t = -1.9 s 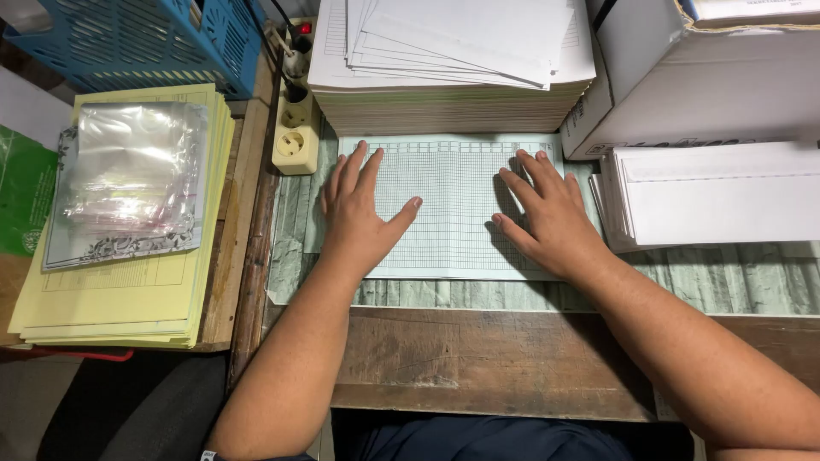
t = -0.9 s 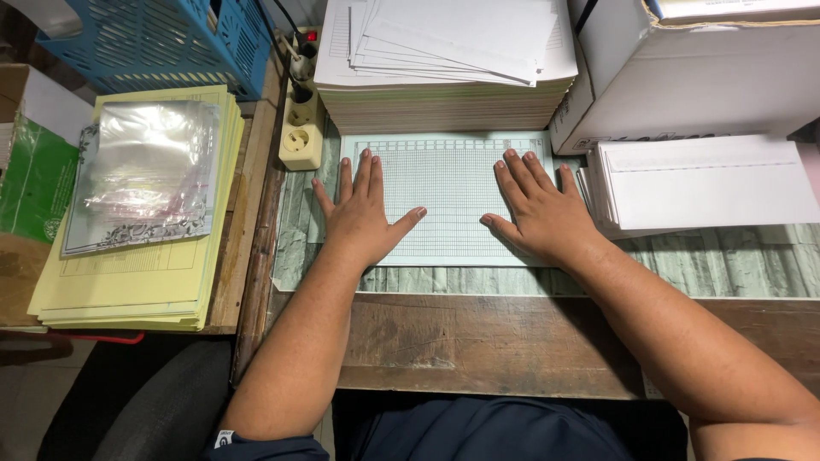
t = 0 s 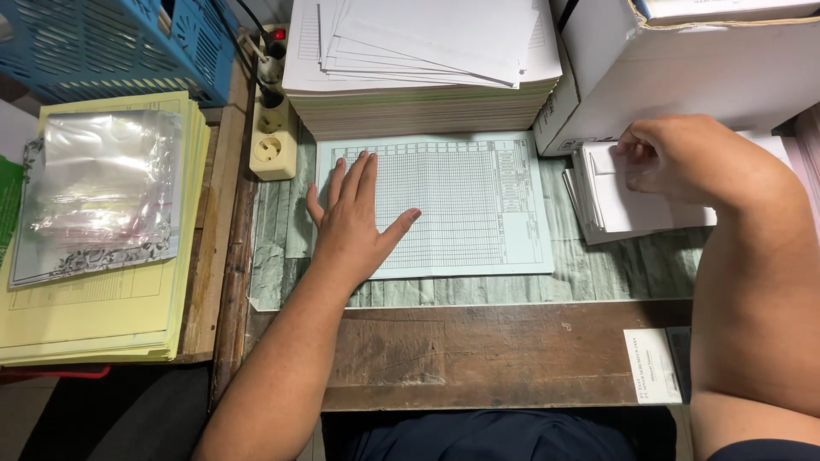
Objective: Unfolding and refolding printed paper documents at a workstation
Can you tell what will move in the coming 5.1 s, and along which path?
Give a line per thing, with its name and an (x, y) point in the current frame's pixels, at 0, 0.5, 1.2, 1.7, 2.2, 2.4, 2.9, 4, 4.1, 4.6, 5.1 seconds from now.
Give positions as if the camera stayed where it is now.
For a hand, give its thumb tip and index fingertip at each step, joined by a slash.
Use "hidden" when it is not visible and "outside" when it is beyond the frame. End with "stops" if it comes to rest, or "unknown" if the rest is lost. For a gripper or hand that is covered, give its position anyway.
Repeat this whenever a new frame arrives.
white envelope: (653, 199) (673, 191) (508, 225) (431, 194) (437, 197) (429, 193) (426, 184) (412, 181) (413, 180) (428, 179) (459, 180)
light blue printed form: hidden hidden hidden hidden hidden hidden hidden (484, 147) (503, 140) (522, 151) (406, 191)
left hand: (417, 213)/(374, 157) (415, 216)/(383, 162) (456, 297)/(468, 247) (431, 242)/(438, 224) (422, 246)/(429, 231) (422, 245)/(429, 233) (420, 225)/(429, 232) (385, 194)/(363, 165) (377, 190)/(341, 159) (379, 189)/(407, 182) (388, 194)/(403, 190)
right hand: (640, 181)/(634, 169) (645, 173)/(638, 146) (548, 205)/(556, 184) (464, 227)/(463, 174) (496, 199)/(492, 170) (487, 184)/(508, 173) (481, 209)/(470, 194) (511, 170)/(512, 151) (517, 155)/(512, 137) (529, 160)/(529, 145) (512, 189)/(506, 173)

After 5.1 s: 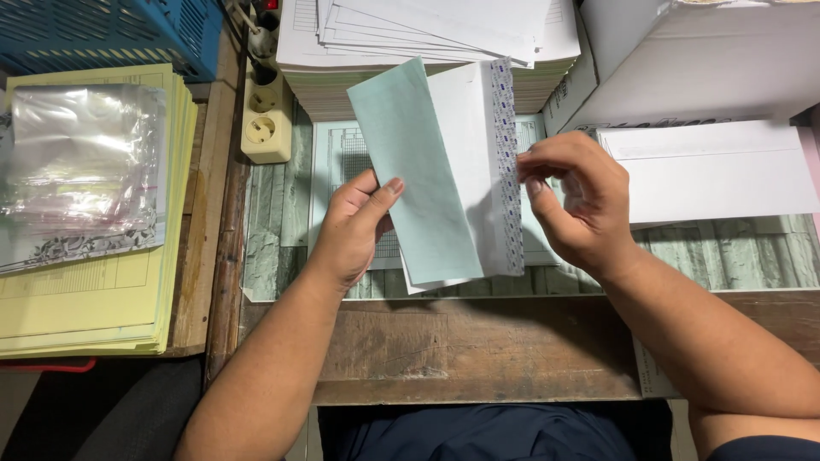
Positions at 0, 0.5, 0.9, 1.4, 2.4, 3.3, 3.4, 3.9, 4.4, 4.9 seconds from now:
white envelope: (474, 166) (466, 207) (471, 213) outside outside stops
light blue printed form: (415, 177) (411, 191) (386, 170) (371, 158) (424, 160) (438, 187) (437, 183) (422, 164) (413, 138) (415, 151)
left hand: (396, 180)/(411, 175) (387, 188)/(405, 175) (370, 172)/(358, 162) (350, 166)/(338, 159) (424, 191)/(421, 170) (433, 193)/(436, 174) (412, 199)/(407, 176) (360, 164)/(359, 160) (317, 138)/(319, 162) (333, 163)/(340, 168)
right hand: (531, 177)/(526, 159) (488, 190)/(483, 197) (522, 154)/(530, 130) outside (458, 191)/(460, 166) (428, 231)/(455, 209) (430, 219)/(449, 196) (496, 154)/(497, 139) (547, 95)/(535, 122) (534, 117)/(524, 135)

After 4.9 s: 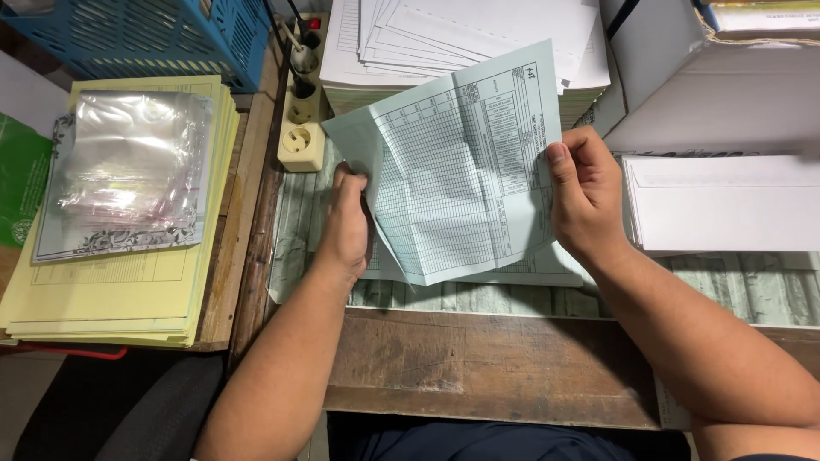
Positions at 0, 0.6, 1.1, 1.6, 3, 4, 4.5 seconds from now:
light blue printed form: (442, 169) (459, 159) (470, 159) (456, 219) (456, 208) stops
left hand: (364, 177)/(369, 182) (354, 179)/(377, 159) (359, 166)/(358, 146) (366, 191)/(352, 157) (464, 240)/(460, 196) (458, 227)/(420, 174) (438, 212)/(399, 150)
right hand: (559, 144)/(548, 160) (613, 117)/(608, 139) (600, 134)/(626, 164) (554, 217)/(580, 231) (470, 219)/(479, 170) (466, 226)/(476, 177) (477, 216)/(508, 168)

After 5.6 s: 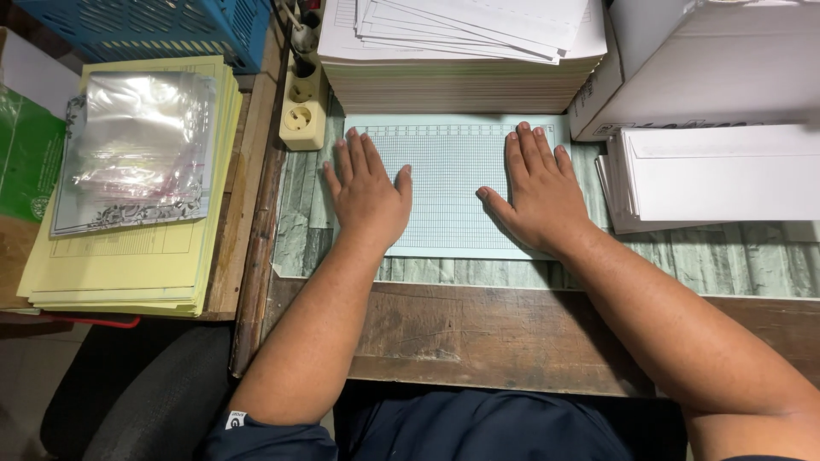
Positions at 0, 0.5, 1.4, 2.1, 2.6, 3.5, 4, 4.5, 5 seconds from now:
left hand: (408, 170)/(366, 140) (475, 202)/(441, 149) (486, 225)/(471, 168) (416, 171)/(403, 135) (437, 188)/(401, 142) (451, 192)/(430, 147) (399, 174)/(368, 145) (457, 197)/(426, 146) (393, 173)/(373, 147)
right hand: (476, 189)/(510, 139) (478, 189)/(508, 139) (478, 190)/(509, 138) (478, 188)/(508, 138) (477, 189)/(508, 140) (465, 202)/(478, 149) (482, 189)/(524, 143) (454, 203)/(476, 149) (511, 175)/(522, 142)

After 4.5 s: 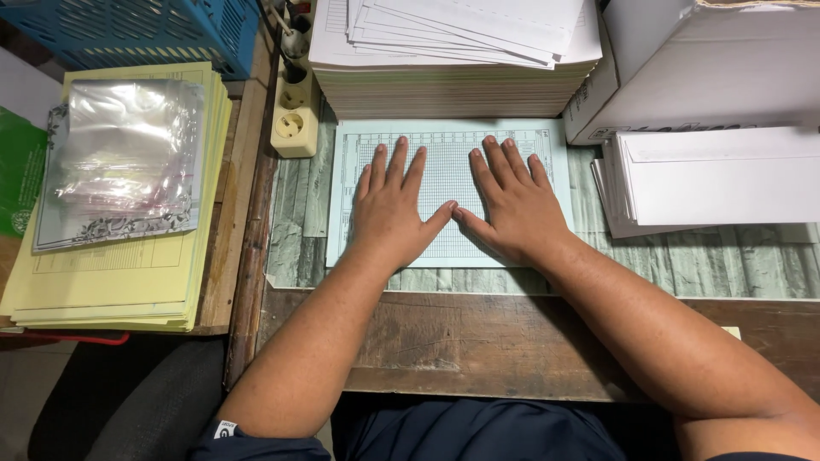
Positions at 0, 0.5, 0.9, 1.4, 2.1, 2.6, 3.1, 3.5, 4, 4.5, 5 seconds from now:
white envelope: (723, 177) (723, 177) (723, 177) (723, 177) (723, 177) (723, 177) (699, 170) (709, 168) (626, 165) (465, 162) (461, 158)
left hand: (454, 205)/(421, 153) (388, 181)/(367, 155) (459, 201)/(435, 154) (433, 193)/(368, 150) (416, 178)/(393, 137) (418, 179)/(420, 161) (420, 181)/(421, 165) (417, 179)/(421, 164) (463, 246)/(462, 182) (451, 206)/(461, 207) (445, 210)/(457, 195)
right hand: (451, 210)/(472, 155) (507, 181)/(517, 148) (460, 205)/(468, 157) (469, 204)/(506, 149) (559, 208)/(544, 185) (671, 161)/(658, 131) (678, 157)/(689, 140) (693, 137)/(685, 124) (650, 152)/(694, 118) (480, 208)/(486, 141) (534, 155)/(519, 148)

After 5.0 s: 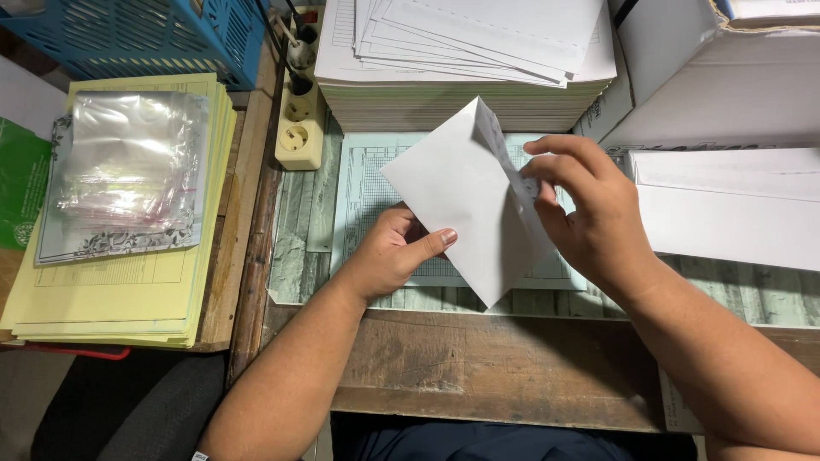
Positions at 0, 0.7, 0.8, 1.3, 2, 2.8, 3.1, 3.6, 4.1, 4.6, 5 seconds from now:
white envelope: (471, 202) (468, 188) (469, 190) (470, 192) (430, 217) (474, 204) (469, 196) (483, 214) (489, 238) (474, 250) (473, 171)
light blue printed form: hidden hidden hidden (508, 143) (490, 194) (423, 230) (429, 222) (432, 231) (439, 244) (432, 249) (420, 217)
left hand: (452, 236)/(465, 220) (451, 228)/(459, 212) (450, 221)/(455, 200) (446, 212)/(445, 192) (421, 206)/(426, 166) (408, 193)/(413, 175) (410, 193)/(428, 182) (417, 198)/(406, 183) (427, 204)/(397, 201) (424, 197)/(444, 198) (396, 180)/(406, 172)
right hand: (546, 182)/(531, 177) (516, 210)/(507, 177) (514, 212)/(510, 180) (521, 206)/(536, 175) (520, 205)/(539, 170) (530, 189)/(516, 193) (525, 208)/(488, 204) (510, 231)/(519, 225) (514, 254)/(519, 247) (498, 244)/(497, 238) (591, 99)/(590, 99)

